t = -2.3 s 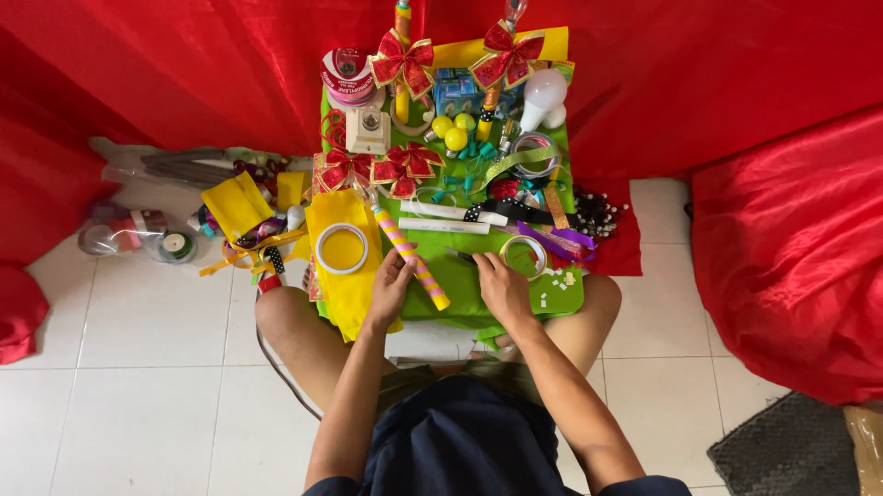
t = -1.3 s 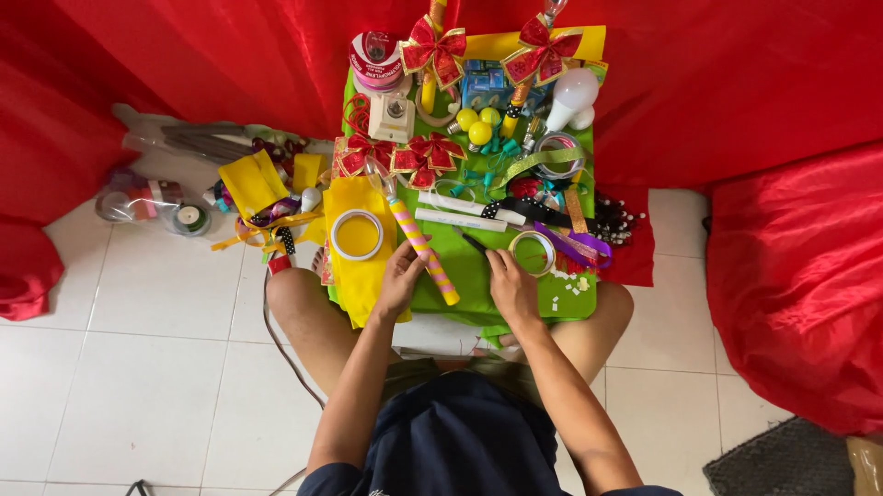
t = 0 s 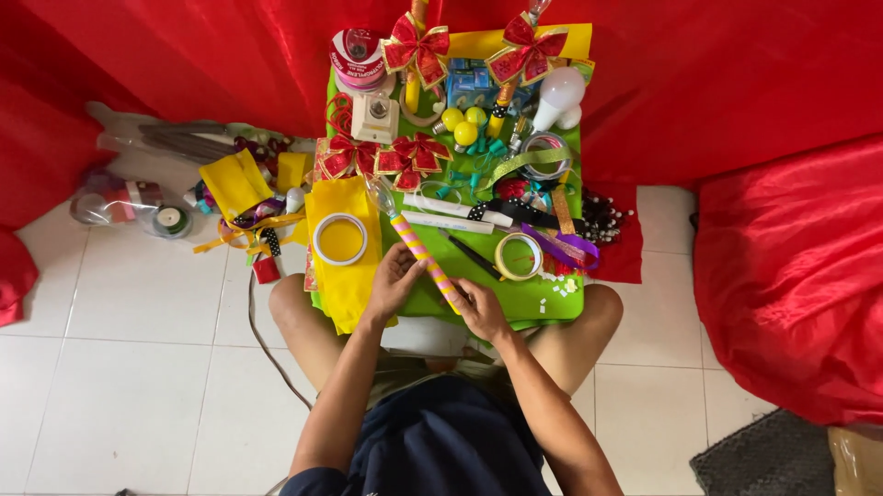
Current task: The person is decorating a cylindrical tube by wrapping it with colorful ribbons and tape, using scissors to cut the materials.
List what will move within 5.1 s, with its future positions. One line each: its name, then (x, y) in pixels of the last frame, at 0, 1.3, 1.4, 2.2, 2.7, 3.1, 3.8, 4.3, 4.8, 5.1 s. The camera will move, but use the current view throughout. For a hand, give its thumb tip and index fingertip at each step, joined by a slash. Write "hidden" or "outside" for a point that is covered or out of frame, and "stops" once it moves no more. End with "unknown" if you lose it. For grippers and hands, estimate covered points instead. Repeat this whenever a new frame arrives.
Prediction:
pink and yellow striped tube with bulb: (425, 260) (413, 257) (412, 256) (412, 257) (409, 255) (410, 256) (406, 256) (407, 256) (402, 255) (399, 256)
shiny teal ribbon piece: hidden hidden hidden hidden (597, 191) (509, 276) (466, 280) (465, 282) (473, 316) (478, 303)
left hand: (425, 262)/(421, 245) (424, 260)/(426, 251) (424, 259)/(426, 249) (424, 259)/(425, 249) (425, 259)/(425, 249) (423, 260)/(424, 250) (424, 263)/(423, 251) (423, 261)/(423, 250) (408, 255)/(411, 247) (408, 256)/(411, 248)
right hand: (449, 291)/(440, 284) (518, 244)/(520, 234) (552, 231)/(555, 224) (563, 207)/(560, 182) (591, 216)/(597, 194) (501, 295)/(510, 285) (460, 299)/(474, 287) (458, 300)/(470, 286) (480, 304)/(474, 304) (476, 305)/(471, 303)

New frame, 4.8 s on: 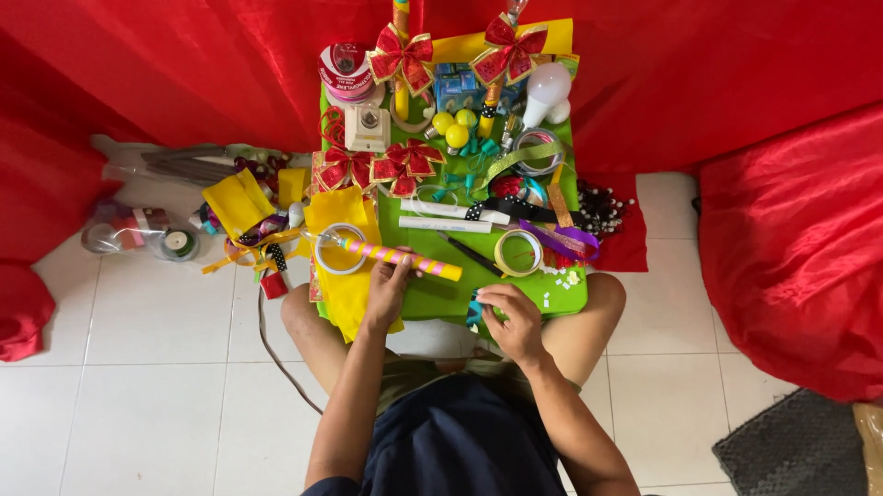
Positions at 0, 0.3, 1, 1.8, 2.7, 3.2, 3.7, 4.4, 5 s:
pink and yellow striped tube with bulb: (402, 258) (399, 259) (408, 267) (404, 280) (405, 285) (405, 286) (410, 281) (410, 284) (408, 290)
shiny teal ribbon piece: (475, 311) (479, 299) (496, 263) (479, 288) (481, 286) (477, 287) (474, 288) (474, 286) (480, 293)
left hand: (408, 258)/(411, 250) (407, 258)/(410, 250) (422, 271)/(421, 257) (419, 283)/(419, 273) (463, 332)/(441, 271) (463, 327)/(438, 271) (445, 305)/(446, 282) (448, 308)/(449, 285) (456, 329)/(447, 292)
right hand: (481, 300)/(474, 300) (477, 301)/(472, 299) (486, 279)/(487, 278) (468, 312)/(476, 306) (476, 305)/(477, 306) (473, 304)/(475, 304) (477, 301)/(475, 303) (477, 300)/(471, 301) (476, 309)/(472, 307)

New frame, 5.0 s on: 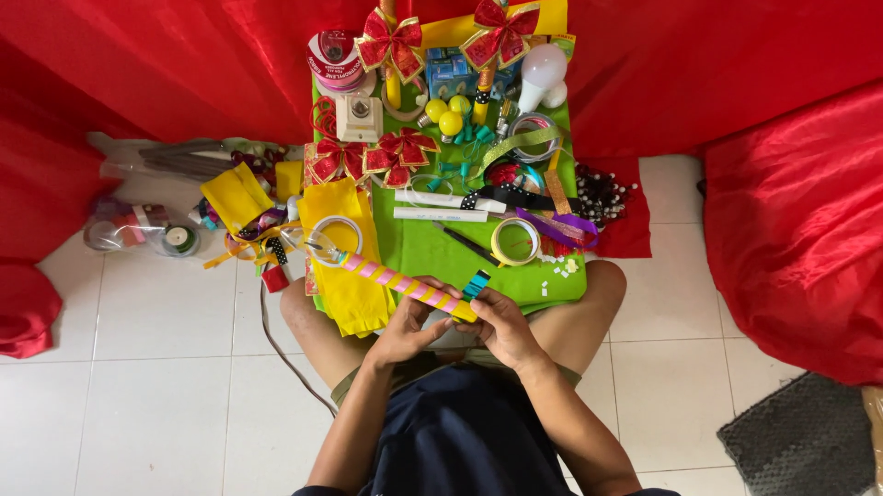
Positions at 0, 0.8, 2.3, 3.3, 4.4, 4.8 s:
shiny teal ribbon piece: (476, 285) (475, 287) (457, 301) (464, 305) stops
left hand: (451, 323)/(441, 286) (453, 316)/(439, 288) (453, 305)/(431, 281) (456, 316)/(437, 276) stops
right hand: (471, 302)/(467, 300) (464, 305)/(462, 300) (459, 310)/(457, 299) (462, 314)/(465, 299) stops

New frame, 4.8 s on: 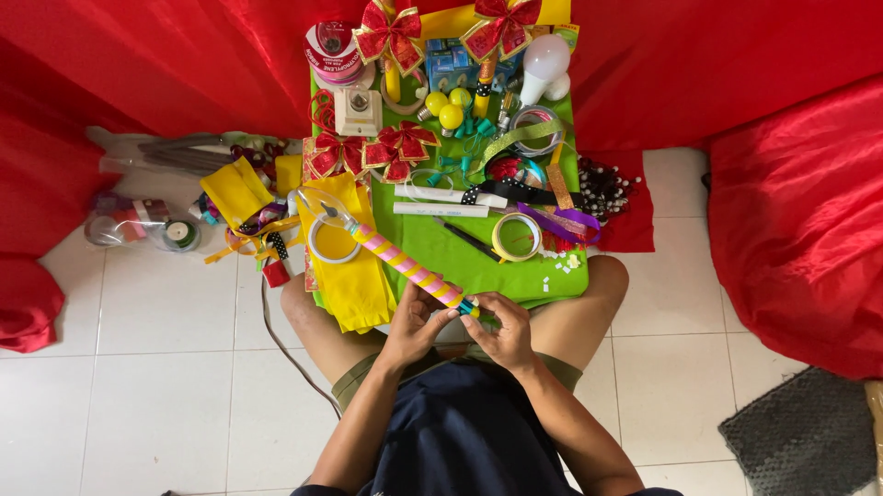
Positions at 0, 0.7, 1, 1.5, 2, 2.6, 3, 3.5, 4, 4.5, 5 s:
pink and yellow striped tube with bulb: (406, 266) (405, 265) (407, 262) (418, 261) (411, 264) (408, 264) (412, 262) (418, 263) (406, 259) (410, 251) (414, 250)
shiny teal ribbon piece: (468, 307) (465, 307) (465, 310) (462, 311) (459, 309) (455, 313) (457, 314) (460, 328) (459, 312) stops
right hand: (464, 315)/(467, 297) (461, 316)/(464, 301) (459, 319)/(463, 300) (461, 324)/(466, 300) (455, 320)/(460, 300) (447, 328)/(455, 303) (453, 328)/(460, 304) (457, 343)/(461, 317) (464, 322)/(458, 303) stops

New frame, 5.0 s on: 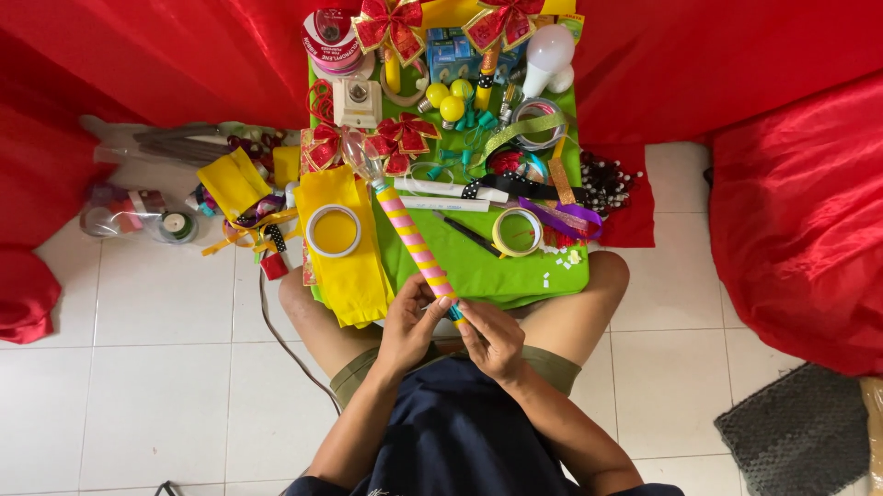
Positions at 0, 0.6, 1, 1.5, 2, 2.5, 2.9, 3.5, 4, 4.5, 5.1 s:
pink and yellow striped tube with bulb: (415, 247) (416, 248) (409, 249) (418, 236) (421, 229) (423, 227) (426, 229) (419, 235) (424, 236) (416, 221) (393, 169)
shiny teal ribbon piece: (455, 311) (455, 307) (454, 300) (460, 281) (449, 276) (457, 274) (455, 278) (452, 279) (450, 278) (442, 272) (418, 229)
left hand: (447, 299)/(442, 272) (449, 299)/(443, 277) (443, 292)/(437, 269) (449, 277)/(450, 251) (441, 250)/(449, 246) (449, 251)/(452, 248) (444, 251)/(453, 247) (431, 251)/(435, 238) (425, 247)/(426, 223) (423, 241)/(418, 212) (400, 195)/(395, 162)
right hand: (461, 322)/(459, 302) (454, 330)/(446, 312) (466, 324)/(437, 306) (462, 292)/(455, 273) (443, 287)/(453, 264) (447, 277)/(455, 269) (454, 292)/(456, 268) (448, 294)/(456, 269) (444, 299)/(457, 266) (496, 261)/(466, 262) (496, 256)/(470, 265)

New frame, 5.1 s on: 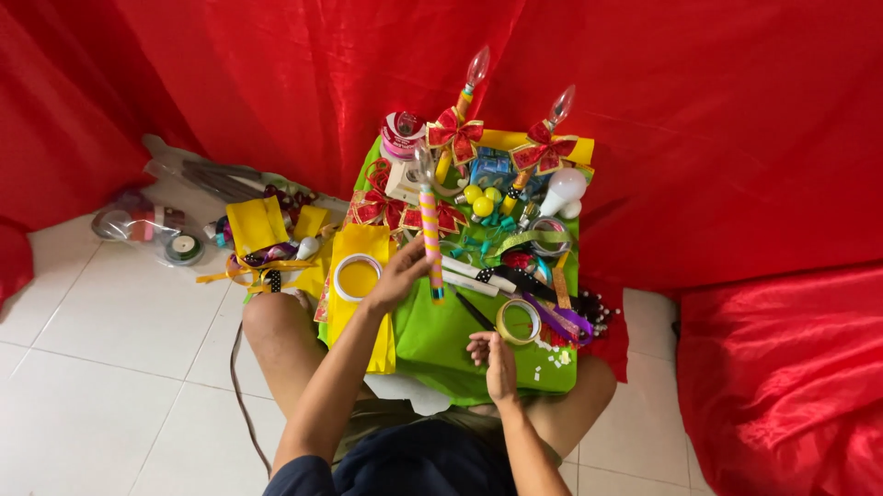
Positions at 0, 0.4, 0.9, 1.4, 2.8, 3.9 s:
pink and yellow striped tube with bulb: (430, 237) (452, 311) (463, 311) (441, 309) (422, 304) (432, 309)
shiny teal ribbon piece: (437, 292) (444, 362) (461, 363) (450, 357) (439, 346) (451, 359)
red bow with gold trim: (439, 219) (439, 219) (439, 219) (439, 219) (439, 219) (493, 319)
left hand: (432, 258)/(433, 233) (451, 326)/(459, 301) (465, 336)/(456, 298) (435, 313)/(441, 291) (414, 292)/(428, 283) (425, 297)/(437, 288)
right hand: (498, 334)/(471, 339) (483, 317)/(473, 315) (457, 314)/(463, 298) (435, 318)/(440, 297) (432, 241)/(438, 225) (523, 322)/(528, 307)

